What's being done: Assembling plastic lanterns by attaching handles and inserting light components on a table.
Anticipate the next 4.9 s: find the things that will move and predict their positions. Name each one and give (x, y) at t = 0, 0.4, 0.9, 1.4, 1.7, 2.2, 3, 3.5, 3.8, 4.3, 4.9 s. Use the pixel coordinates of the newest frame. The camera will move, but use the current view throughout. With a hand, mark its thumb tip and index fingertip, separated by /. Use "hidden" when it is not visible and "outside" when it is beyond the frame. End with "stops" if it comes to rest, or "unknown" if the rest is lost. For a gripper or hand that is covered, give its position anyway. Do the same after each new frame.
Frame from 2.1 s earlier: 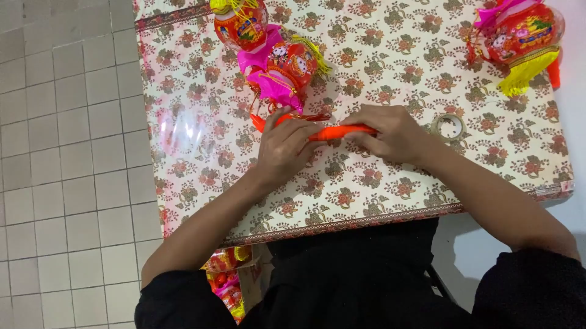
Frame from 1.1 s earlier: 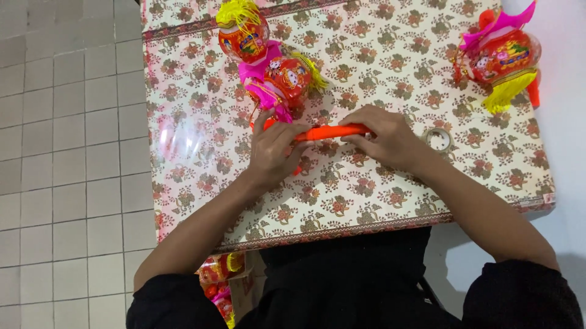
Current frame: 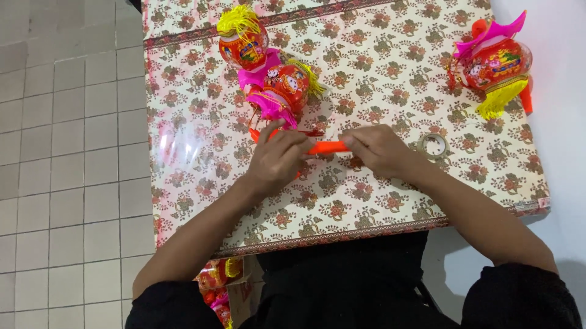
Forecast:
red plastic lantern with pink roof and yellow tassel: (284, 89) (284, 89) (288, 107) (290, 140) (292, 116) (310, 132) (310, 131) (311, 133) (311, 133) (251, 111) (226, 139)
orange tube lantern handle: (333, 147) (325, 151) (347, 169) (362, 134) (367, 120) (370, 111) (366, 116) (367, 113) (368, 114) (366, 106) (343, 143)
left hand: (316, 153)/(311, 144) (320, 157)/(316, 145) (326, 175)/(328, 169) (272, 146)/(301, 112) (297, 141)/(290, 98) (292, 142)/(293, 111) (300, 146)/(301, 116) (298, 144)/(301, 122) (299, 147)/(300, 119) (253, 143)/(243, 100) (218, 162)/(230, 116)
right hand: (345, 140)/(340, 148) (326, 161)/(328, 143) (342, 167)/(338, 183) (369, 121)/(348, 144) (375, 112)/(346, 111) (379, 109)/(356, 112) (376, 107)/(350, 110) (377, 109)/(353, 110) (376, 109)/(352, 116) (371, 113)/(362, 107) (345, 139)/(343, 150)

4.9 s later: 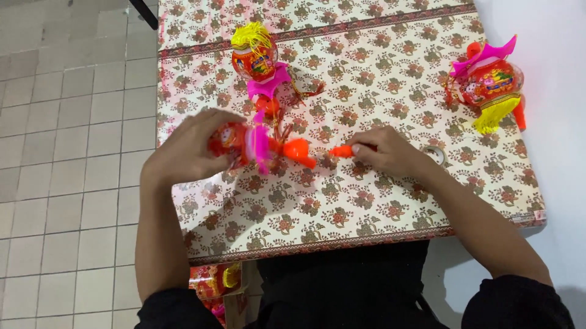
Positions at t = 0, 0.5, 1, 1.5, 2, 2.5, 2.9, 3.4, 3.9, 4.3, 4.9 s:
red plastic lantern with pink roof and yellow tassel: (238, 143) (252, 134) (235, 144) (227, 147) stops
orange tube lantern handle: (348, 151) (357, 133) (335, 154) (348, 161) (344, 160) (333, 162) (339, 154) (340, 156) (331, 158) (339, 157) (338, 161)
left hand: (231, 163)/(243, 122) (251, 156)/(256, 117) (214, 152)/(236, 107) (324, 166)/(331, 150) (329, 165)/(323, 153) (325, 168)/(322, 156) (326, 161)/(318, 150) (327, 163)/(319, 151) (326, 165)/(320, 152) (328, 164)/(321, 152) (332, 165)/(328, 152)
right hand: (350, 147)/(348, 158) (361, 132)/(358, 135) (338, 158)/(331, 154) (338, 165)/(339, 162) (335, 163)/(333, 157) (333, 168)/(335, 158) (336, 158)/(336, 151) (339, 161)/(340, 153) (338, 158)/(336, 155) (334, 169)/(331, 151) (334, 171)/(327, 155)

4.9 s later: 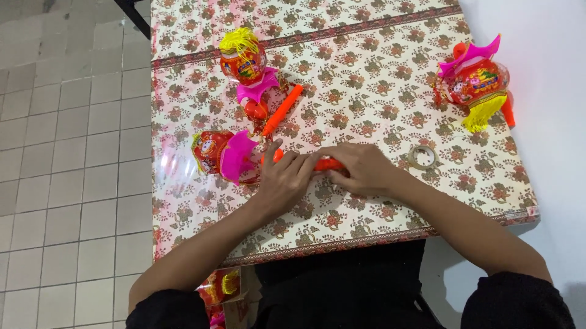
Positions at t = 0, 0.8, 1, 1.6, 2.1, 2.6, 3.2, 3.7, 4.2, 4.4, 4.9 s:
orange tube lantern handle: (328, 164) (319, 167) (326, 165) (337, 158) (425, 125) (439, 160) (457, 160) (460, 159) (474, 142) (505, 140) (333, 165)
left hand: (322, 168)/(317, 155) (316, 168)/(308, 163) (319, 168)/(313, 158) (312, 163)/(304, 158) (314, 171)/(309, 162) (317, 175)/(310, 164) (317, 175)/(310, 164) (315, 175)/(310, 164) (314, 176)/(310, 166) (314, 177)/(310, 166) (309, 175)/(307, 162)
right hand: (325, 174)/(317, 158) (321, 172)/(321, 162) (321, 171)/(320, 161) (326, 167)/(325, 151) (405, 121)/(404, 113) (430, 161)/(428, 154) (443, 164)/(444, 156) (447, 165)/(450, 154) (434, 161)/(439, 152) (474, 148)/(471, 132) (325, 175)/(326, 158)

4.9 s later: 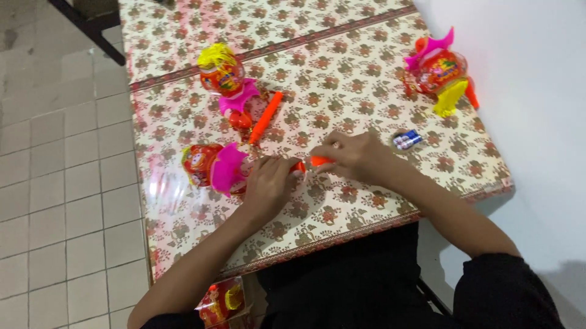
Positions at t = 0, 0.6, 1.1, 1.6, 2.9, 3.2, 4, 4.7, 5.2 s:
red plastic lantern with pink roof and yellow tassel: (211, 165) (211, 165) (211, 165) (211, 165) (211, 165) (211, 165) (239, 152) (289, 147) (300, 137)
orange tube lantern handle: (323, 162) (296, 157) (311, 155) (303, 149) (306, 150) (304, 156) (320, 119) (341, 113) (347, 96)
left hand: (301, 175)/(298, 163) (300, 172)/(298, 161) (302, 174)/(300, 164) (299, 169)/(299, 159) (291, 165)/(295, 152) (296, 168)/(297, 162) (263, 175)/(235, 113) (276, 146)/(288, 145) (286, 138)/(292, 126)
right hand: (318, 172)/(316, 156) (304, 171)/(311, 164) (313, 167)/(307, 154) (309, 162)/(314, 158) (307, 169)/(308, 159) (306, 170)/(306, 159) (326, 119)/(318, 129) (323, 130)/(323, 105) (312, 140)/(315, 119)

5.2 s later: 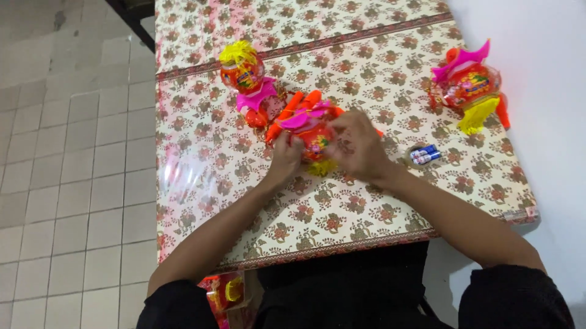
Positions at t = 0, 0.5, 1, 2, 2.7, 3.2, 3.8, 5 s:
left hand: (298, 140)/(306, 128) (301, 126)/(309, 148) (296, 138)/(310, 125) (295, 140)/(306, 127) (296, 131)/(301, 149) (298, 138)/(303, 131) (302, 131)/(304, 115) (296, 139)/(303, 124)
right hand: (322, 145)/(327, 124) (309, 153)/(308, 145) (315, 151)/(315, 130) (320, 149)/(316, 130) (331, 146)/(325, 145) (331, 141)/(329, 131) (321, 140)/(332, 122) (319, 150)/(334, 124)

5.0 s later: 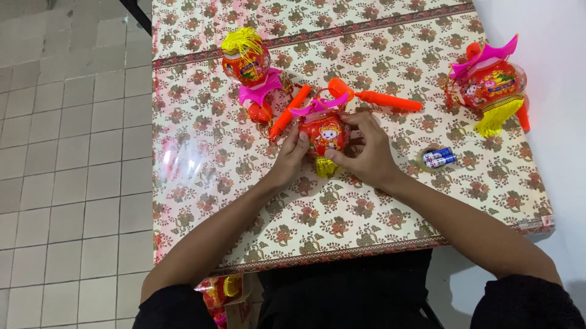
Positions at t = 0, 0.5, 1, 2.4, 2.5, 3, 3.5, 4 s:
red plastic lantern with pink roof and yellow tassel: (324, 133) (329, 137) (335, 141) (325, 134) (325, 134) (338, 143) (328, 136) (329, 137)
left hand: (301, 138)/(309, 122) (320, 152)/(312, 115) (338, 167)/(322, 124) (309, 147)/(309, 120) (331, 163)/(319, 124) (339, 174)/(328, 130) (331, 155)/(315, 110) (329, 159)/(313, 122)
right hand: (327, 153)/(343, 124) (327, 156)/(347, 126) (342, 131)/(347, 121) (345, 138)/(342, 115) (351, 129)/(344, 112) (348, 140)/(337, 123) (344, 136)/(338, 114) (344, 133)/(340, 105)

